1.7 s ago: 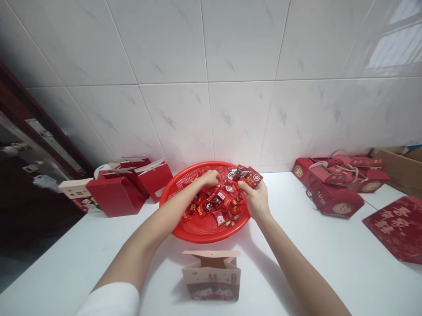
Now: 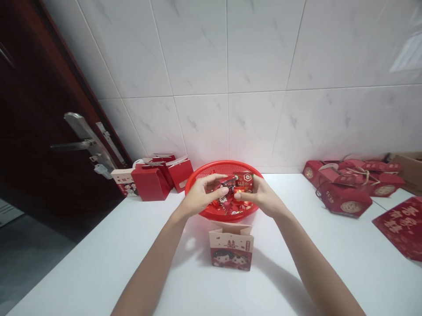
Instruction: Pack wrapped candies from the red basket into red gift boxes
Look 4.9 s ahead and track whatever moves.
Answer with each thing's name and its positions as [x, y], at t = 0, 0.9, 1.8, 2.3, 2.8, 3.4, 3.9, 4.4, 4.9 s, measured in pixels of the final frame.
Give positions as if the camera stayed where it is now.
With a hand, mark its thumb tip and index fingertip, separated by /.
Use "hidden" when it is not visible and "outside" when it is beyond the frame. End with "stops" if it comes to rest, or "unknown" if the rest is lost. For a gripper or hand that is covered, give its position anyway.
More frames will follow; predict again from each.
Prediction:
cream and red gift box with cartoon couple: [231, 248] [231, 248] [238, 250] [239, 251] [238, 250] [249, 265] [249, 254] stops
bunch of red wrapped candies: [235, 189] [257, 191] [242, 215] [245, 214] [245, 217] [242, 241] [249, 217] [247, 212] [246, 218]
left hand: [229, 190]/[229, 180] [227, 225]/[230, 228] [237, 247]/[237, 222] [237, 246]/[239, 220] [237, 248]/[238, 224] [240, 262]/[244, 248] [233, 222]/[236, 228] [243, 231]/[238, 227] [239, 248]/[238, 224]
right hand: [235, 195]/[231, 180] [253, 204]/[250, 186] [247, 220]/[233, 211] [242, 222]/[233, 216] [240, 227]/[236, 219] [248, 250]/[235, 243] [258, 221]/[243, 213] [257, 213]/[250, 212] [256, 218]/[248, 220]

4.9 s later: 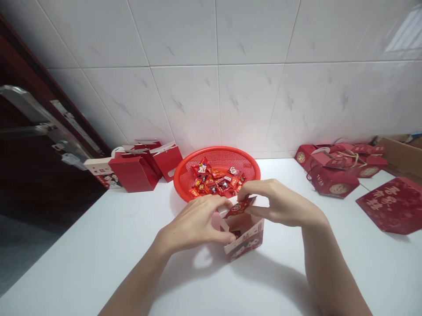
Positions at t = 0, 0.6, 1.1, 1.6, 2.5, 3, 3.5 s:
cream and red gift box with cartoon couple: [243, 237] [244, 240] [238, 226] [232, 217] [238, 223] [238, 221] [237, 217]
left hand: [232, 237]/[232, 212] [233, 231]/[235, 220] [226, 216]/[234, 219] [211, 187]/[216, 171] [215, 187]/[217, 178] [216, 189]/[221, 187] [217, 187]/[220, 177]
right hand: [251, 206]/[243, 209] [248, 197]/[245, 196] [249, 212]/[239, 192] [244, 193]/[243, 192] [252, 183]/[238, 175] [242, 185]/[242, 187] [243, 184]/[245, 187]

